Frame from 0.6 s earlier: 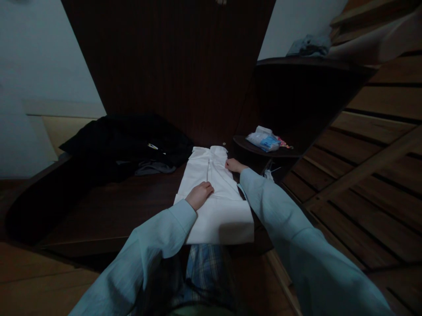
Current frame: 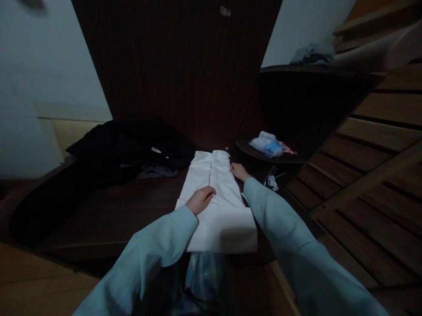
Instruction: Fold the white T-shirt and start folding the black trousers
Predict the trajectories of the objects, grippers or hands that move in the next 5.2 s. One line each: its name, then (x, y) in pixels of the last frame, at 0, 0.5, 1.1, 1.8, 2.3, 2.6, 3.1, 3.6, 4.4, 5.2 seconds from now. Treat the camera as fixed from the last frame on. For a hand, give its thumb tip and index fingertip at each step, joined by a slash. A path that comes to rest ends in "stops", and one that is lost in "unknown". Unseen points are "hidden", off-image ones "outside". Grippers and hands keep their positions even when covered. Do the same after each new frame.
left hand: (212, 196)/(216, 196) (208, 198)/(216, 198) (209, 196)/(216, 198) (210, 194)/(207, 194) (212, 189)/(206, 190) (210, 186)/(208, 188) (213, 187)/(211, 191) (215, 189)/(216, 187) (186, 198)/(184, 196) unknown
right hand: (231, 169)/(230, 170) (232, 167)/(231, 168) (211, 172)/(214, 172) (207, 171)/(209, 173) (208, 171)/(209, 173) (209, 170)/(209, 172) (211, 170)/(211, 170) (212, 164)/(210, 164) (259, 211)/(260, 208) (242, 191)/(245, 186)

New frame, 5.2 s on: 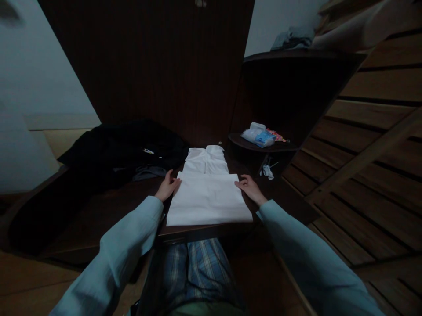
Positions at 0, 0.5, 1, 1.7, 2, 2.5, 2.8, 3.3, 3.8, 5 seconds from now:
white T-shirt: (208, 186) (207, 187) (208, 192) (211, 211) (212, 206) (205, 191) (205, 186) (204, 187) (204, 186) (206, 189)
right hand: (235, 183)/(239, 178) (244, 214)/(240, 208) (248, 230)/(244, 226) (272, 245)/(257, 236) (270, 201)/(264, 201) (227, 173)/(230, 170) (229, 170)/(230, 169) (238, 200)/(238, 201) (236, 196)/(239, 200) (242, 204)/(244, 205)

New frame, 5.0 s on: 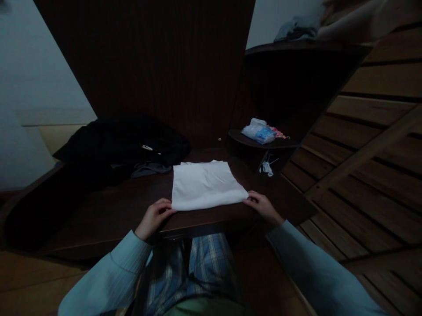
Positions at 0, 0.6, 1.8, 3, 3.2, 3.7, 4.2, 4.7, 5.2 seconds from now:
white T-shirt: (206, 186) (207, 187) (209, 188) (209, 191) stops
left hand: (177, 211)/(177, 211) (173, 203)/(169, 210) (177, 205)/(180, 203) (172, 212)/(169, 214) (172, 218)/(167, 219) (173, 206)/(166, 215) (182, 192)/(178, 194) (181, 178)/(178, 173) (184, 171)/(185, 167)
right hand: (243, 201)/(245, 202) (246, 193)/(248, 200) (242, 204)/(239, 198) (250, 208)/(251, 208) (252, 214)/(254, 213) (250, 200)/(255, 208) (238, 190)/(244, 191) (237, 179)/(240, 180) (234, 173)/(232, 170)

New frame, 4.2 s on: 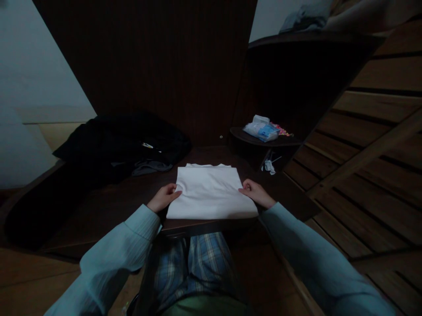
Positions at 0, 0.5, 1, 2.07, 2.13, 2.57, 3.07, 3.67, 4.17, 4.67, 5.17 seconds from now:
white T-shirt: (210, 192) (210, 191) (209, 190) (210, 183) (211, 183) (222, 177) (212, 178) (206, 182) (207, 184) stops
left hand: (183, 191)/(179, 192) (181, 176)/(178, 171) (184, 169)/(186, 165) (212, 200)/(217, 185) (220, 210)/(226, 194) (233, 197)/(241, 183) (194, 184)/(191, 174) (176, 179)/(173, 179) (180, 196)/(176, 195) (175, 192)/(170, 192) (178, 193)/(172, 187)
right hand: (239, 188)/(246, 189) (238, 177)/(242, 178) (235, 171)/(234, 168) (230, 174)/(234, 175) (230, 173)/(232, 174) (244, 160)/(245, 162) (206, 137)/(207, 137) (231, 193)/(236, 196) (237, 189)/(240, 189) (241, 192)/(243, 198) (241, 194)/(241, 197)

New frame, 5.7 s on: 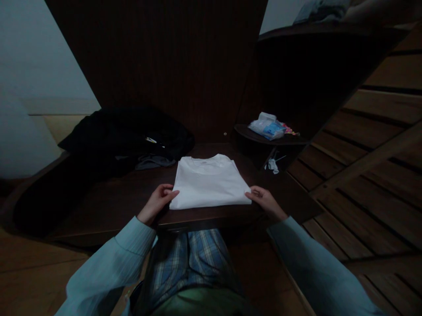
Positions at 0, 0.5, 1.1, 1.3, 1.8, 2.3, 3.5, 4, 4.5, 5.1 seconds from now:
left hand: (179, 192)/(173, 187) (176, 198)/(167, 191) (184, 186)/(178, 181) (182, 188)/(177, 181) (183, 183)/(183, 186) (180, 183)/(173, 186) (175, 200)/(172, 196) (177, 202)/(176, 202) (177, 202)/(175, 201) (174, 206)/(173, 196)
right hand: (246, 194)/(248, 194) (250, 198)/(251, 194) (240, 185)/(240, 180) (241, 186)/(241, 180) (237, 181)/(239, 183) (240, 181)/(246, 182) (250, 194)/(249, 188) (249, 200)/(248, 191) (249, 198)/(251, 191) (256, 202)/(259, 194)

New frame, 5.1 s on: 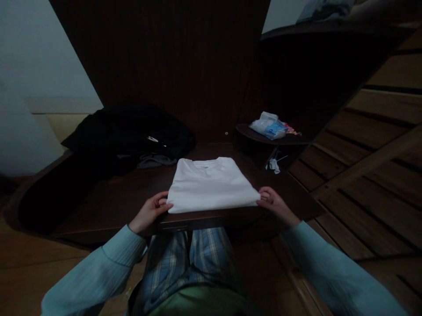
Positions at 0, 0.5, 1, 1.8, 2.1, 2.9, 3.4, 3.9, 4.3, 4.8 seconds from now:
left hand: (175, 205)/(174, 195) (173, 208)/(172, 198) (184, 167)/(184, 170) (181, 165)/(175, 167) (181, 163)/(176, 165) (181, 167)/(177, 166) (182, 176)/(178, 167) (209, 199)/(207, 187) (205, 201)/(199, 187) (202, 218)/(194, 191)
right hand: (256, 201)/(260, 194) (256, 204)/(262, 195) (238, 168)/(240, 168) (236, 165)/(241, 163) (234, 163)/(235, 162) (237, 168)/(238, 164) (241, 171)/(242, 165) (211, 197)/(211, 185) (220, 198)/(224, 186) (240, 199)/(240, 188)

